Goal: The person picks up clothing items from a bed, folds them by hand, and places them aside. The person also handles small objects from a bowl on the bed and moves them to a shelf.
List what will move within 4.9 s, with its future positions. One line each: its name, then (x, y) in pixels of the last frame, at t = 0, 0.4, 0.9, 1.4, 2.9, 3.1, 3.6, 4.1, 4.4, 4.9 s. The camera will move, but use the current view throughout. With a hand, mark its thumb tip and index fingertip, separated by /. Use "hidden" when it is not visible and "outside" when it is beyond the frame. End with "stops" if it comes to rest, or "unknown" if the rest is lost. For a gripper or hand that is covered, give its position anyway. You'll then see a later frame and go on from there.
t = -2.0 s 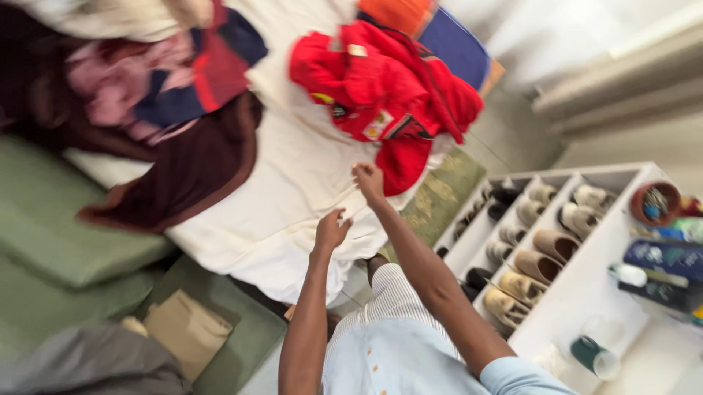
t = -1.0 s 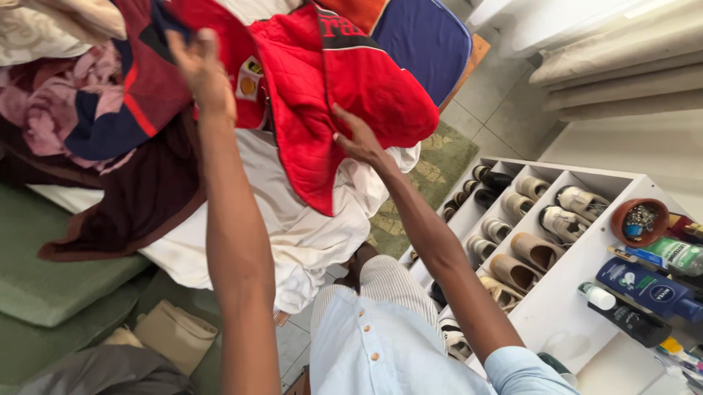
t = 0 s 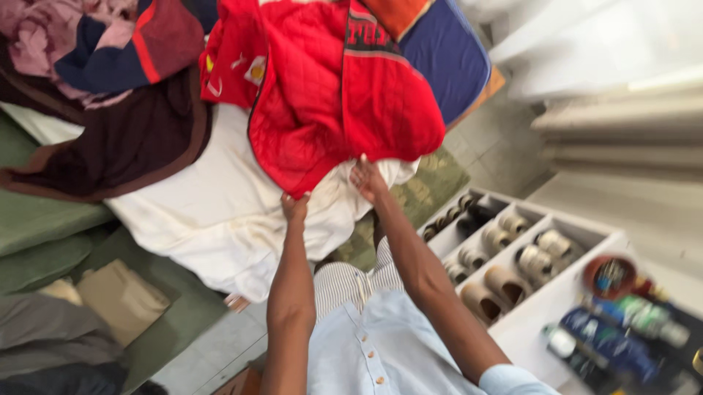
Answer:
red Ferrari jacket: (324, 93) (329, 77) (334, 73) (329, 87) (351, 55) (363, 51) stops
left hand: (311, 190)/(286, 184) (342, 159)/(332, 145) (366, 174)/(360, 152) (366, 188)/(362, 160) (374, 94)/(373, 97) (383, 99)/(382, 100) (383, 98)/(381, 102) (387, 94)/(385, 98) (389, 94)/(387, 98) (391, 99)/(389, 104)
right hand: (362, 154)/(360, 153) (365, 150)/(362, 158) (368, 161)/(367, 164) (367, 168)/(369, 172) (397, 87)/(389, 93) (402, 91)/(398, 98) (402, 97)/(402, 104) stops

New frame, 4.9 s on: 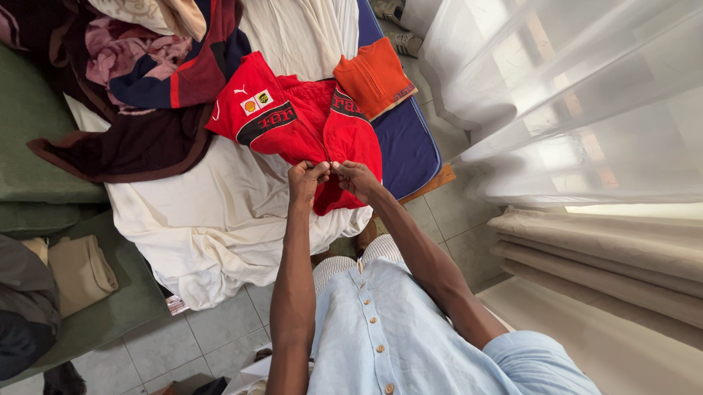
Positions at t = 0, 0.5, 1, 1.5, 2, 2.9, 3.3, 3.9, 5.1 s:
left hand: (324, 162)/(322, 165) (316, 167)/(314, 169) (316, 168)/(317, 171) (316, 167)/(320, 172) (303, 162)/(305, 165) (316, 167)/(320, 175) (316, 167)/(318, 172) (315, 164)/(318, 168) (320, 169)/(320, 179)

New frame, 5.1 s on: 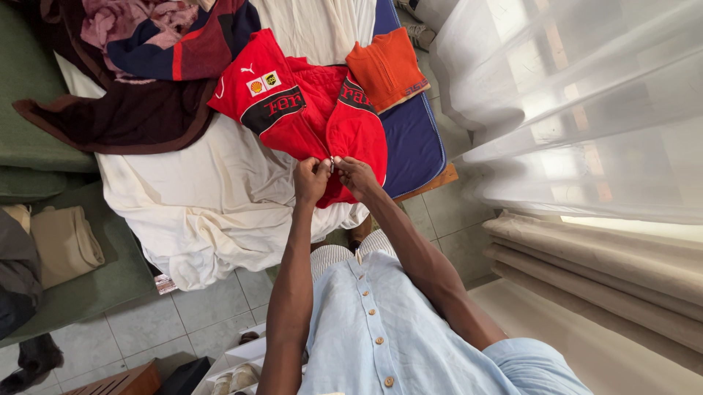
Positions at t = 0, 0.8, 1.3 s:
left hand: (328, 159)/(327, 170) (340, 171)/(327, 174) (332, 166)/(329, 166)

